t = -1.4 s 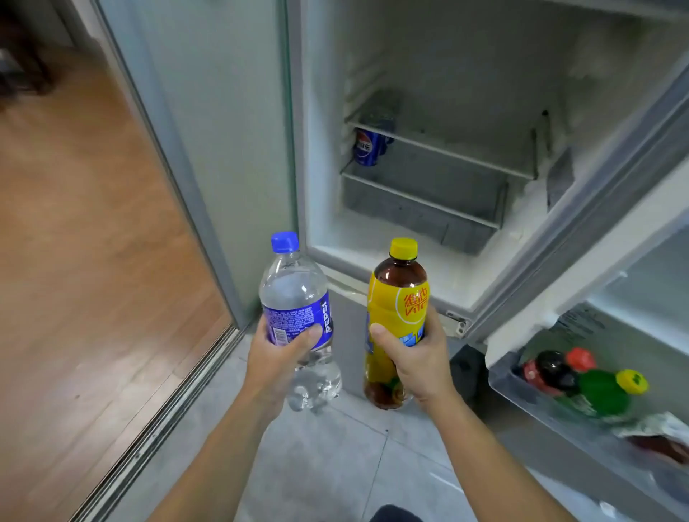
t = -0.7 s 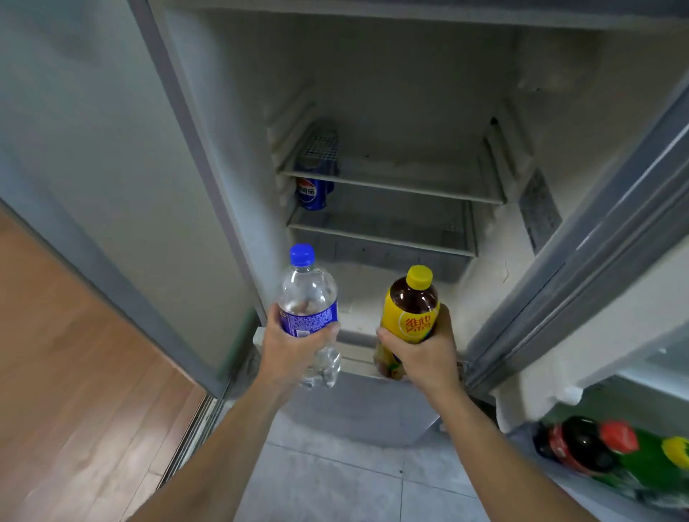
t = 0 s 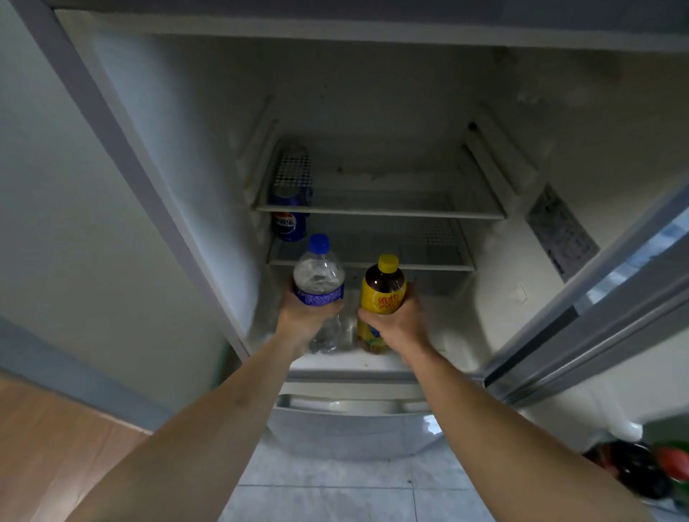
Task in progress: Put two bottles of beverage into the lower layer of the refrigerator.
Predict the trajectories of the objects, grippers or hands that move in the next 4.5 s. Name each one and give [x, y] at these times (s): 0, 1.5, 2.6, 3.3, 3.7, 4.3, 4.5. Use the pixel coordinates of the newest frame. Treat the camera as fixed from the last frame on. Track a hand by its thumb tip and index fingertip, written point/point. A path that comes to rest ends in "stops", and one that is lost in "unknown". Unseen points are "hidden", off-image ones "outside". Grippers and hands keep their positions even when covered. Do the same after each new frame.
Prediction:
clear Pepsi bottle with blue label and blue cap: [321, 293] [293, 372] [323, 247] [324, 222] [364, 248] [326, 216] [326, 216]
iced tea bottle with yellow label and yellow cap: [381, 303] [408, 370] [369, 246] [360, 217] [401, 251] [362, 213] [362, 213]
left hand: [346, 307]/[321, 282] [302, 395]/[282, 377] [337, 277]/[302, 250] [320, 274]/[333, 241] [362, 300]/[366, 265] [396, 346]/[399, 332] [442, 425]/[448, 416]
right hand: [354, 314]/[385, 288] [404, 368]/[403, 386] [351, 272]/[375, 257] [357, 260]/[372, 231] [396, 290]/[416, 269] [444, 368]/[440, 359] [532, 508]/[531, 499]

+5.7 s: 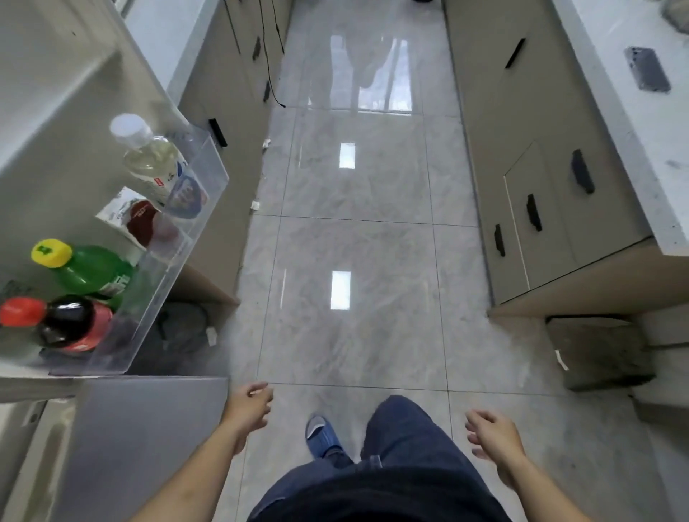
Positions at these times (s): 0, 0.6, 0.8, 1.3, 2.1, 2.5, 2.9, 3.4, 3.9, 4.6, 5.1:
black-capped bottle with white and blue grapefruit label: hidden [62, 45] [62, 45] [62, 45] [62, 45] [62, 45] [62, 45] [62, 45] [60, 44] [80, 62] [87, 64]
lemon Pepsi bottle with blue and yellow label: hidden [94, 12] [94, 12] [94, 12] [94, 12] [94, 12] [94, 12] outside outside stops
left hand: [269, 392]/[269, 388] [300, 289]/[299, 291] [301, 279]/[300, 282] [290, 227]/[295, 229] [248, 127]/[249, 128] [189, 80]/[185, 79] [105, 21]/[91, 15] outside/[10, 2] outside [76, 7]/[34, 16] [81, 7]/[41, 12]
right hand: [469, 416]/[466, 423] [476, 277]/[475, 282] [457, 218]/[457, 222] [407, 140]/[407, 145] [316, 84]/[320, 83] [199, 36]/[201, 41] [113, 6]/outside outside outside [39, 7]/outside [47, 13]/outside

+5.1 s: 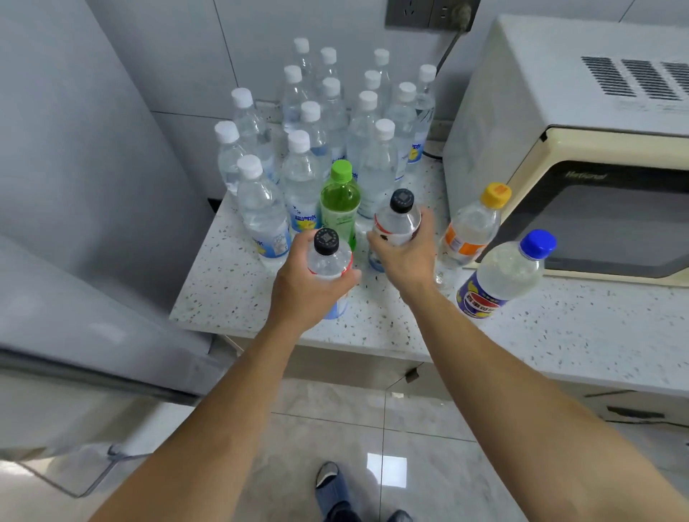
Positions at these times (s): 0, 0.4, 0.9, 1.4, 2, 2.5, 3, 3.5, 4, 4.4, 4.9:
black-capped bottle with white and blue grapefruit label: [329, 273] [310, 303] outside outside outside outside outside outside outside outside outside
black-capped bottle with white and dark blue label: [393, 229] [399, 319] [404, 501] outside outside outside outside outside outside outside outside
left hand: [358, 271]/[328, 238] [348, 311]/[310, 280] outside/[275, 513] outside outside outside outside outside outside outside outside
right hand: [369, 231]/[404, 208] [372, 322]/[397, 287] [369, 484]/[383, 430] outside outside outside outside outside outside outside outside

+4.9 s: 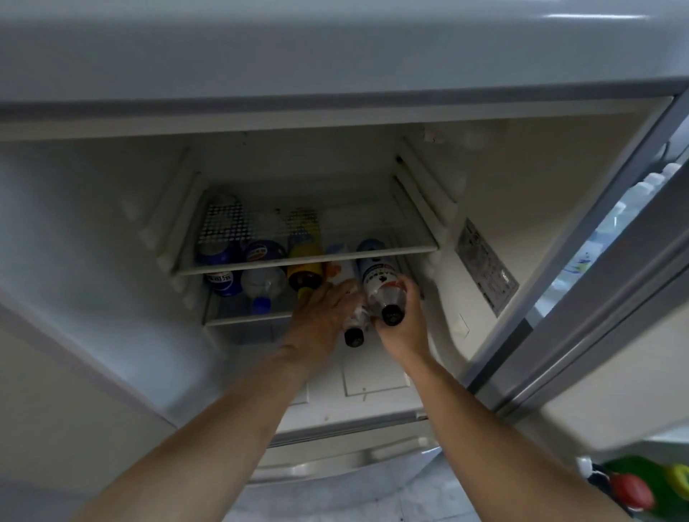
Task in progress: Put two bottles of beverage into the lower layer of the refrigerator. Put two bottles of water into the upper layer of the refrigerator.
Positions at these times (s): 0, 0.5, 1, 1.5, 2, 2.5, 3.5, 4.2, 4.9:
black-capped bottle with white and blue grapefruit label: [343, 285] [341, 272] [337, 247] [336, 243] [337, 248] [337, 248] hidden hidden hidden
black-capped bottle with white and dark blue label: [380, 280] [376, 275] [369, 246] [368, 244] [367, 243] [367, 243] hidden hidden hidden
left hand: [329, 321]/[362, 289] [354, 325]/[352, 285] [342, 301]/[360, 269] [347, 305]/[355, 265] [350, 348]/[356, 317] [399, 463]/[404, 438] outside outside outside
right hand: [371, 319]/[393, 277] [379, 312]/[396, 289] [368, 290]/[379, 260] [370, 291]/[371, 265] [384, 353]/[390, 337] [469, 506]/[469, 490] outside outside outside

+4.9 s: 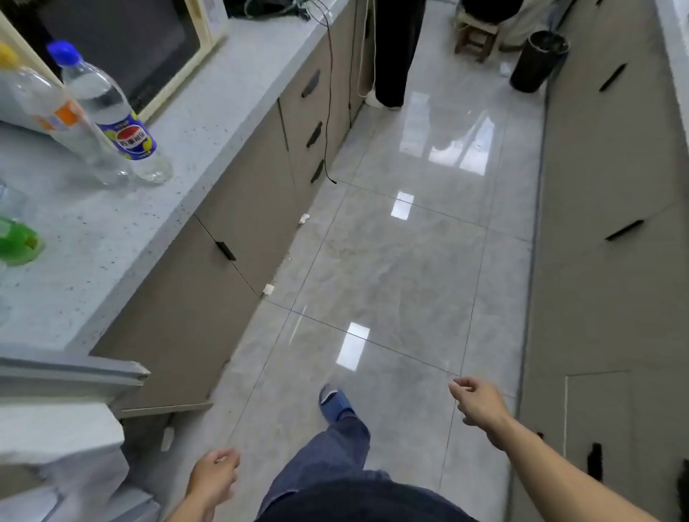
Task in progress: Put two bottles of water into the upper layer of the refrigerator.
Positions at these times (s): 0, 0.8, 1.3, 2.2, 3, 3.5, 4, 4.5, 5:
green bottle with green cap: [13, 241] [13, 241] [13, 241] outside outside outside outside outside hidden
white-capped water bottle with blue lemon label: hidden outside outside outside outside outside [156, 272] [281, 388] outside
white-capped water bottle with blue lemon label: hidden outside outside outside outside outside [129, 230] [248, 339] outside
left hand: [235, 456]/[237, 465] [231, 355]/[235, 356] [196, 337]/[193, 338] outside outside outside [58, 254]/[116, 258] [228, 408]/[244, 387] outside
right hand: [452, 388]/[450, 392] [345, 238]/[348, 240] [196, 235]/[195, 236] outside outside outside [52, 200]/[64, 213] [196, 365]/[215, 373] outside

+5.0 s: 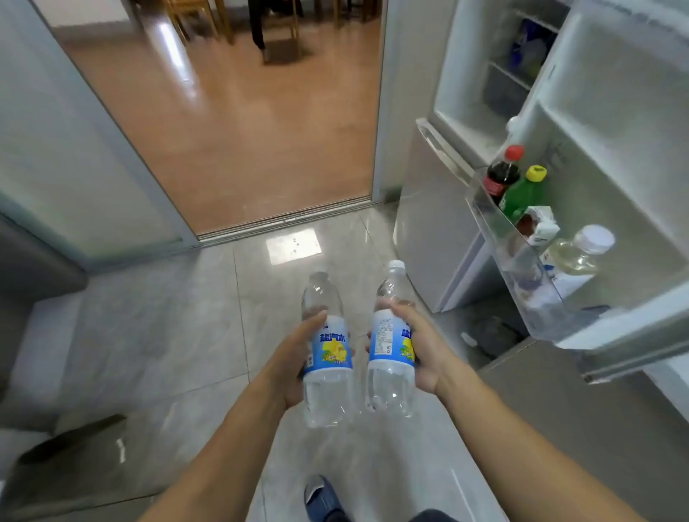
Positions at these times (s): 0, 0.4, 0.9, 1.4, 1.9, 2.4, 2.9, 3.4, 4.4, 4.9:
white-capped water bottle with blue lemon label: [325, 351] [310, 254] [354, 152] [412, 82] outside outside outside outside outside outside
white-capped water bottle with blue lemon label: [392, 340] [364, 258] [405, 170] [451, 105] [543, 2] outside outside outside outside outside
left hand: [335, 320]/[347, 334] [313, 222]/[319, 237] [363, 119]/[365, 141] [424, 44]/[422, 69] outside outside outside outside outside outside
right hand: [381, 308]/[371, 322] [343, 231]/[351, 238] [398, 135]/[398, 151] [450, 65]/[455, 83] outside outside outside outside outside outside

